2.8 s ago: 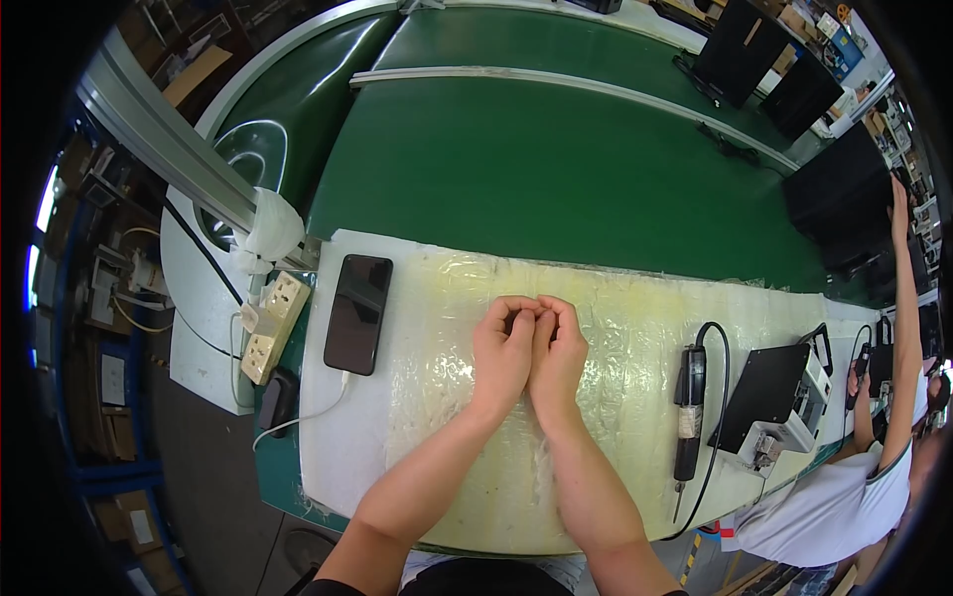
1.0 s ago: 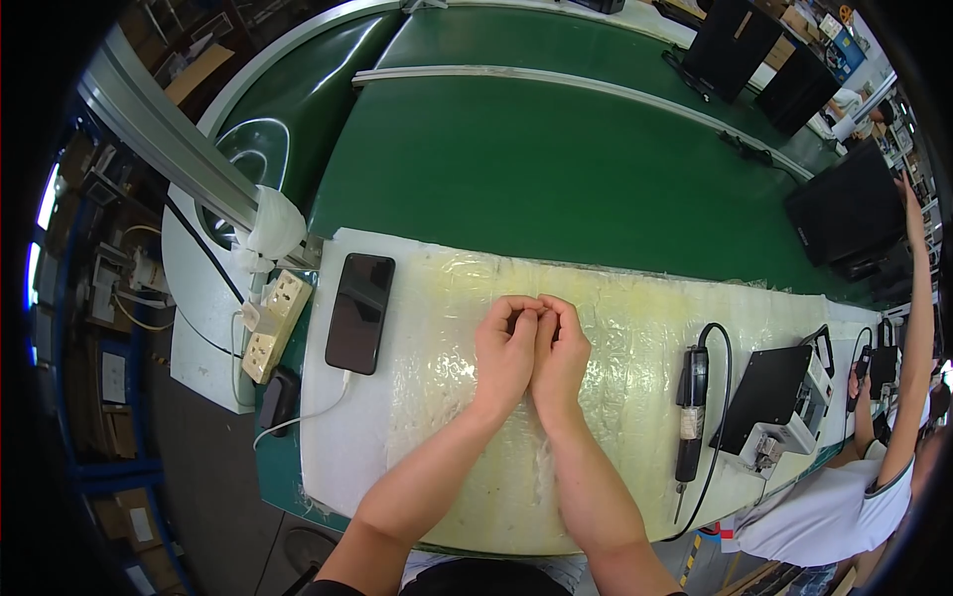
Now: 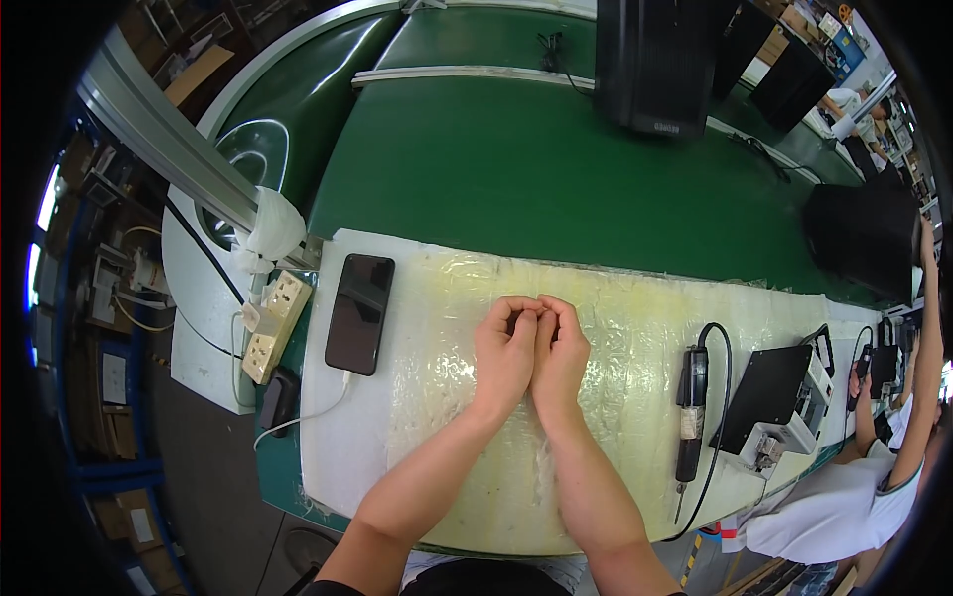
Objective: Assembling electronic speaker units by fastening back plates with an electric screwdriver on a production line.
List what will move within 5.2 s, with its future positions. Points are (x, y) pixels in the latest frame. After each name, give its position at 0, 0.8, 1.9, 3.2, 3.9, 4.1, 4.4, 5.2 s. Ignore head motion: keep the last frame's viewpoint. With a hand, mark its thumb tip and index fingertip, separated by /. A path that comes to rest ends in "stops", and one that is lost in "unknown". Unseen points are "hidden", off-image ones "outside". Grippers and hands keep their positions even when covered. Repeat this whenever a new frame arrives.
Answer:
black speaker unit with power cord: (655, 66) (655, 66) (835, 142) (478, 269) (448, 491) (474, 487) (478, 502) outside
black electric screwdriver: (691, 420) (691, 420) (691, 420) (691, 420) (691, 420) (692, 408) (729, 458) (836, 486)
left hand: (528, 310)/(537, 305) (515, 308)/(524, 305) (762, 72)/(764, 43) (290, 318)/(312, 295) (261, 414)/(280, 444) (286, 383)/(298, 435) (274, 369)/(297, 413) (667, 520)/(668, 453)
right hand: (546, 312)/(542, 301) (537, 310)/(531, 299) (536, 298)/(534, 288) (680, 299)/(675, 282) (635, 402)/(619, 382) (678, 389)/(696, 375) (736, 438)/(755, 417) (853, 474)/(875, 474)

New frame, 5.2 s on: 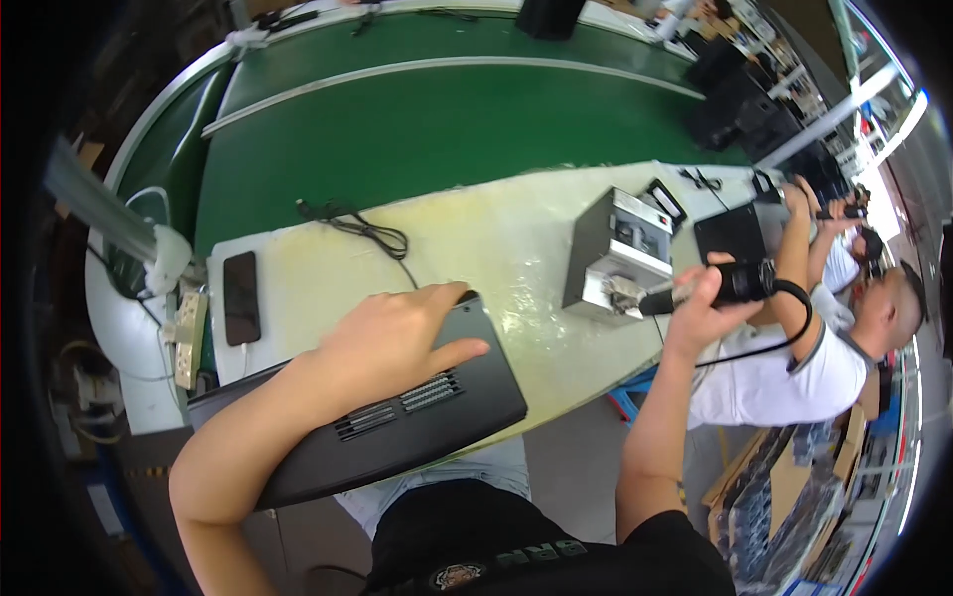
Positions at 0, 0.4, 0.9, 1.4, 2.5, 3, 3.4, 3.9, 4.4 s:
black speaker unit with power cord: (380, 414) (359, 423) (359, 433) (364, 421) (373, 407) (376, 416) (375, 415) (378, 405) (340, 382)
black electric screwdriver: (703, 291) (723, 282) (585, 220) (591, 184) (699, 289) (244, 280) (243, 291) (513, 230) (721, 268)
left hand: (477, 346)/(455, 292) (482, 345)/(456, 300) (486, 348)/(461, 303) (479, 345)/(450, 303) (391, 372)/(343, 350) (398, 375)/(349, 354) (397, 376)/(349, 352) (337, 359)/(315, 348) (145, 314)/(169, 315)
right hand: (711, 269)/(746, 263) (843, 273)/(852, 146) (592, 190)/(699, 51) (617, 199)/(664, 92) (928, 357)/(786, 96) (112, 408)/outside (143, 392)/(302, 47) (696, 313)/outside (727, 252)/(753, 249)

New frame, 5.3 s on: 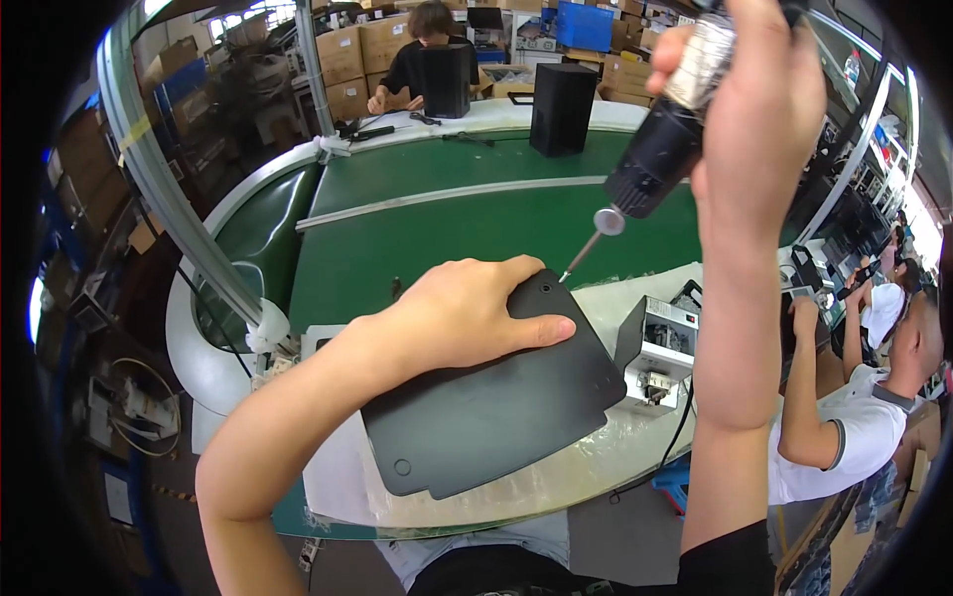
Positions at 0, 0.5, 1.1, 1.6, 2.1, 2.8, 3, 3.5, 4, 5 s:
black speaker unit with power cord: (488, 390) (491, 391) (490, 391) (489, 397) (454, 386) (479, 364) (480, 360) (487, 379) (487, 383) (484, 364)
black electric screwdriver: (692, 89) (616, 78) (591, 92) (578, 106) (738, 328) (726, 355) (693, 302) (485, 203) (467, 209) (724, 350)
left hand: (569, 329)/(530, 273) (569, 332)/(528, 274) (566, 327)/(524, 278) (567, 336)/(523, 277) (328, 337)/(374, 336) (477, 267)/(470, 283) (480, 281)/(475, 298) (491, 342)/(458, 323) (493, 343)/(460, 334) (398, 422)/(381, 400)
right hand: outside outside outside outside (753, 311)/(770, 298) (760, 327)/(754, 307) (743, 266)/(725, 234) (471, 174)/(508, 141) (451, 190)/(479, 161) (727, 333)/(759, 326)

